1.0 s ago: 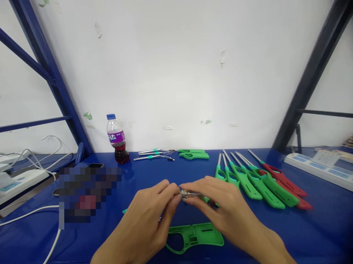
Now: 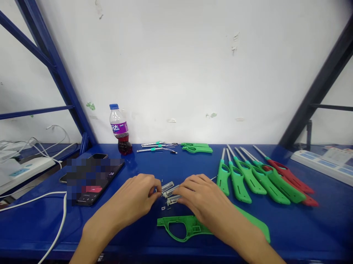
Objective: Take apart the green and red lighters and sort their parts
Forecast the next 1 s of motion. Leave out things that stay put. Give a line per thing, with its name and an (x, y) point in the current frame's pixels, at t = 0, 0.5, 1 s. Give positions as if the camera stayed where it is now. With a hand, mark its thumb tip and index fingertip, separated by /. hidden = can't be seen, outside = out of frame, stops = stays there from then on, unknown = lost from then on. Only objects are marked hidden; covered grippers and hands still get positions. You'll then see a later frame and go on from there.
green lighter cover half: (245, 216) (234, 210) (242, 213)
left hand: (156, 191)/(158, 200) (157, 209)/(165, 213) (160, 229)/(164, 223)
right hand: (178, 200)/(174, 199) (236, 218)/(225, 205) (267, 229)/(248, 210)

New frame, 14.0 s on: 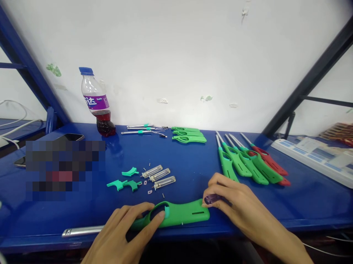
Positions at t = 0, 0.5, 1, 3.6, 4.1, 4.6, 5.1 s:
green lighter body: hidden hidden (178, 216) (196, 227) (197, 213) (182, 216) (181, 217)
purple-handled screwdriver: (212, 199) (220, 182) (152, 174) (205, 158) stops
teal lighter trigger: hidden hidden (169, 213) (183, 228) (187, 214) (185, 213) (180, 212)
metal nozzle tube with wires: hidden hidden (93, 231) (82, 252) (130, 230) (135, 223) (146, 218)
right hand: (209, 195)/(206, 206) (204, 182)/(205, 189) (150, 176)/(150, 178) (201, 243)/(184, 215) (199, 225)/(186, 202) (173, 242)/(175, 206) (176, 211)/(181, 210)

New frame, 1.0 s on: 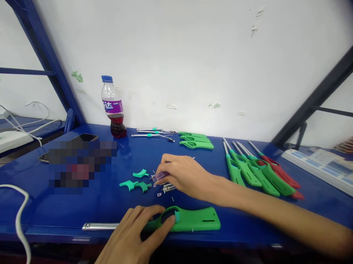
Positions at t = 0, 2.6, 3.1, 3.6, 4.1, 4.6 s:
green lighter body: (186, 219) (205, 233) (206, 218) (190, 220) (190, 221) (197, 219)
green lighter cover half: hidden hidden hidden hidden (189, 208) (216, 189)
purple-handled screwdriver: (162, 176) (212, 164) stops
teal lighter trigger: (177, 216) (191, 233) (195, 218) (192, 218) stops
metal nozzle tube with wires: (108, 227) (99, 244) (142, 228) (145, 222) (155, 219) (140, 219)
right hand: (160, 178)/(159, 180) (210, 249)/(193, 219) (209, 230)/(195, 207) (181, 246)/(183, 209) (186, 214)/(190, 213) (205, 188)/(206, 181)

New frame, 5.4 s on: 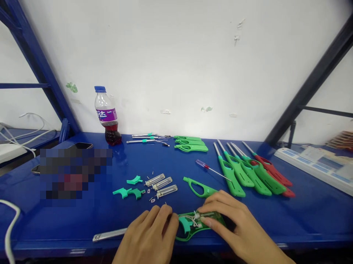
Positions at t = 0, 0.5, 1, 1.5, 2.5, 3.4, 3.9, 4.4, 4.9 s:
green lighter body: (194, 225) (195, 225) (195, 225) (192, 226) (202, 225) (199, 220) (185, 226) (186, 221) (186, 221)
clear fuel tank: (207, 215) (207, 215) (207, 215) (207, 215) (206, 210) (201, 209) (180, 213) (179, 196) (182, 197)
teal lighter trigger: (185, 224) (185, 224) (185, 223) (135, 204) stops
metal nozzle tube with wires: (117, 233) (117, 233) (117, 233) (117, 233) (117, 233) (117, 233) (117, 233) (117, 233) (156, 220)
left hand: (154, 227)/(176, 217) (156, 225)/(173, 212) (166, 218)/(178, 217) (114, 206)/(124, 199) (179, 216)/(191, 214) (184, 217)/(190, 208) (159, 214)/(172, 220) (144, 190)/(148, 197) (146, 206)/(155, 204)
right hand: (201, 216)/(195, 216) (202, 216)/(197, 217) (202, 216)/(197, 218) (201, 217)/(195, 214) (215, 208)/(206, 202) (212, 208)/(202, 206) (184, 220)/(178, 210) (180, 199)/(176, 196) (196, 212)/(188, 203)

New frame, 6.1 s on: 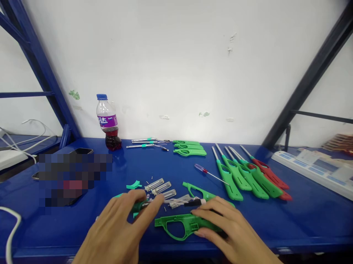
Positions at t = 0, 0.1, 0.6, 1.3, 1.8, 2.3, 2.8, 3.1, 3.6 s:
green lighter body: (189, 225) (189, 225) (192, 227) (195, 168) (194, 161) (191, 158) stops
green lighter cover half: (205, 194) (205, 194) (205, 194) (205, 194) (205, 194) (211, 195) (193, 160) stops
metal nozzle tube with wires: (141, 207) (139, 191) (153, 144) (153, 148) stops
left hand: (121, 217)/(158, 193) (124, 202)/(156, 181) (154, 152)/(153, 146) (153, 153)/(152, 147) (153, 153)/(152, 147) (154, 150)/(153, 143) (154, 148)/(153, 140) stops
right hand: (196, 230)/(190, 217) (196, 231)/(190, 217) (195, 239)/(190, 217) (194, 173)/(198, 172) (197, 164)/(198, 163) (224, 202)/(207, 193) (196, 167)/(195, 162) (196, 170)/(193, 162) (206, 159)/(206, 153)

